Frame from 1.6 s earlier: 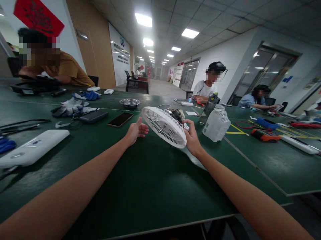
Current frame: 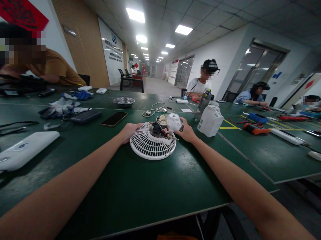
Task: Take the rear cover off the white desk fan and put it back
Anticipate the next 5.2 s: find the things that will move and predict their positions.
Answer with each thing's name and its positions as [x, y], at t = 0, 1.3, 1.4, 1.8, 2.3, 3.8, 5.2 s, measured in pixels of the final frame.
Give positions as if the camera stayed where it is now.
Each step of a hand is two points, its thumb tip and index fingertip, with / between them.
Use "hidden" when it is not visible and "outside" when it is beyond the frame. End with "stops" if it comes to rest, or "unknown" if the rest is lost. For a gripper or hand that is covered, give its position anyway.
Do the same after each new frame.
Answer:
white fan head with round grille and motor: [153, 139] [154, 142] [154, 142] [155, 144] [155, 146] [156, 149] [155, 139]
white vented rear motor cover: [174, 123] [164, 126] [164, 126] [163, 125] [162, 126] [161, 129] [165, 123]
left hand: [144, 124]/[145, 126] [145, 124]/[145, 129] [144, 124]/[144, 125] [153, 134]/[155, 124] [157, 136]/[156, 127] [159, 144]/[156, 111] [138, 119]/[141, 124]
right hand: [175, 131]/[180, 118] [169, 137]/[172, 115] [169, 137]/[171, 115] [166, 136]/[169, 120] [165, 137]/[168, 121] [168, 143]/[166, 118] [167, 136]/[173, 115]

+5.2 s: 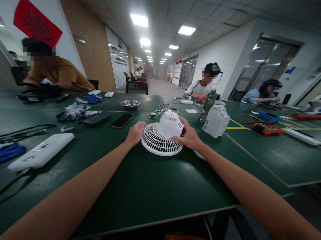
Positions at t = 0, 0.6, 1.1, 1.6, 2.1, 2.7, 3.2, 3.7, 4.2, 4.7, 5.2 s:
white fan head with round grille and motor: [161, 140] [163, 129] stops
white vented rear motor cover: [171, 125] [174, 130] [184, 123] [193, 126] [194, 127] [194, 127] hidden hidden hidden hidden hidden
stack of white plastic covers: [216, 120] [216, 120] [216, 120] [216, 120] [216, 120] [222, 107] [202, 117] [216, 118] [217, 118] [217, 121] [217, 124]
left hand: [144, 121]/[147, 126] [153, 126]/[152, 125] stops
right hand: [173, 138]/[178, 116] [179, 127]/[173, 131] [183, 127]/[190, 118] [194, 128]/[197, 119] [213, 124]/[227, 117] [211, 115]/[225, 114] [196, 122]/[208, 117] [211, 122]/[224, 117] [217, 118]/[228, 115] unknown

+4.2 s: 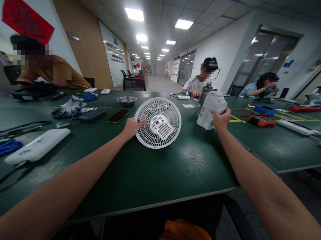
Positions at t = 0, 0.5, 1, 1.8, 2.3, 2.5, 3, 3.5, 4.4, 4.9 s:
white fan head with round grille and motor: [158, 123] [158, 123] [158, 123] [159, 122] [159, 122] [159, 122] [158, 122] [157, 126] [154, 134] [156, 134]
white vented rear motor cover: hidden hidden [219, 99] [183, 118] [180, 117] [179, 116] [174, 114] stops
left hand: [147, 120]/[146, 120] [147, 121]/[145, 121] [148, 120]/[146, 121] [147, 120]/[146, 121] [147, 120]/[146, 121] [147, 121]/[146, 122] [147, 121]/[146, 122] [133, 109]/[143, 119] [144, 120]/[148, 121] [145, 121]/[148, 123]

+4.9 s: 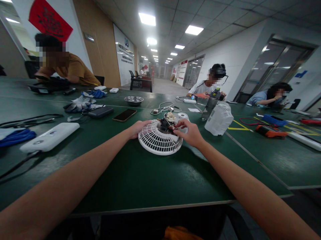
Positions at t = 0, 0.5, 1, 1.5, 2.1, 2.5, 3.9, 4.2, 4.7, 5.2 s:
right hand: [174, 131]/[177, 126] [176, 127]/[175, 124] [177, 124]/[175, 123] [177, 124]/[174, 123] [175, 124]/[173, 124] [175, 125]/[171, 124] [173, 124]/[173, 115] [173, 124]/[172, 115] [173, 123]/[172, 115] [186, 125]/[187, 114]

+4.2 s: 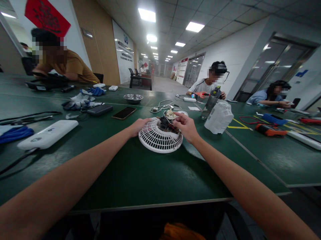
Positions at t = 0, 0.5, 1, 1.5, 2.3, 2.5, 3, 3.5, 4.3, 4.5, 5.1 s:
white fan head with round grille and motor: [160, 134] [161, 134] [161, 134] [161, 134] [161, 136] [161, 136] [161, 136] [160, 143] stops
white vented rear motor cover: [183, 114] [183, 114] [182, 119] [184, 116] [169, 117] [170, 118] [171, 119] [170, 120] [170, 122] [169, 123] [165, 124]
left hand: [152, 120]/[154, 122] [152, 120]/[154, 122] [152, 120]/[153, 122] [152, 120]/[153, 122] [152, 120]/[153, 122] [152, 120]/[153, 122] [152, 119]/[151, 122] [164, 132]/[162, 121] [163, 132]/[163, 123] [163, 132]/[162, 123] [163, 139]/[159, 105]
right hand: [173, 122]/[172, 113] [173, 121]/[172, 113] [186, 123]/[187, 112] [190, 115]/[188, 115] [174, 128]/[178, 110] [176, 129]/[178, 111] [176, 131]/[178, 109] [171, 133]/[175, 111] [172, 133]/[172, 115] [171, 133]/[172, 114] [169, 132]/[168, 112]

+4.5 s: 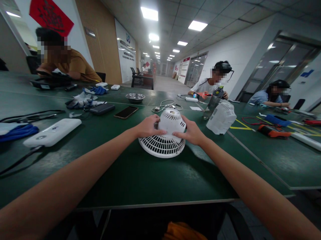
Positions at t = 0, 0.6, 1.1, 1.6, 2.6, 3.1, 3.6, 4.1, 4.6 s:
white fan head with round grille and motor: [161, 143] [163, 142] [163, 143] [163, 143] [167, 122] [167, 122] [169, 123] [161, 120] [157, 119]
white vented rear motor cover: [172, 123] [168, 124] [169, 125] [168, 126] [182, 111] [178, 122] [183, 120] [200, 123] [200, 123]
left hand: [165, 132]/[165, 123] [166, 139]/[162, 105] [168, 138]/[167, 110] [165, 143]/[168, 111] [143, 105]/[149, 112] [157, 119]/[156, 119] [159, 119]/[157, 119] [153, 118]/[150, 118] [150, 118]/[147, 117]
right hand: [174, 133]/[175, 114] [172, 132]/[170, 112] [176, 136]/[172, 112] [172, 137]/[172, 113] [182, 120]/[184, 115] [183, 121]/[178, 125] [189, 117]/[193, 114] [198, 124]/[203, 116] [220, 120]/[237, 114]

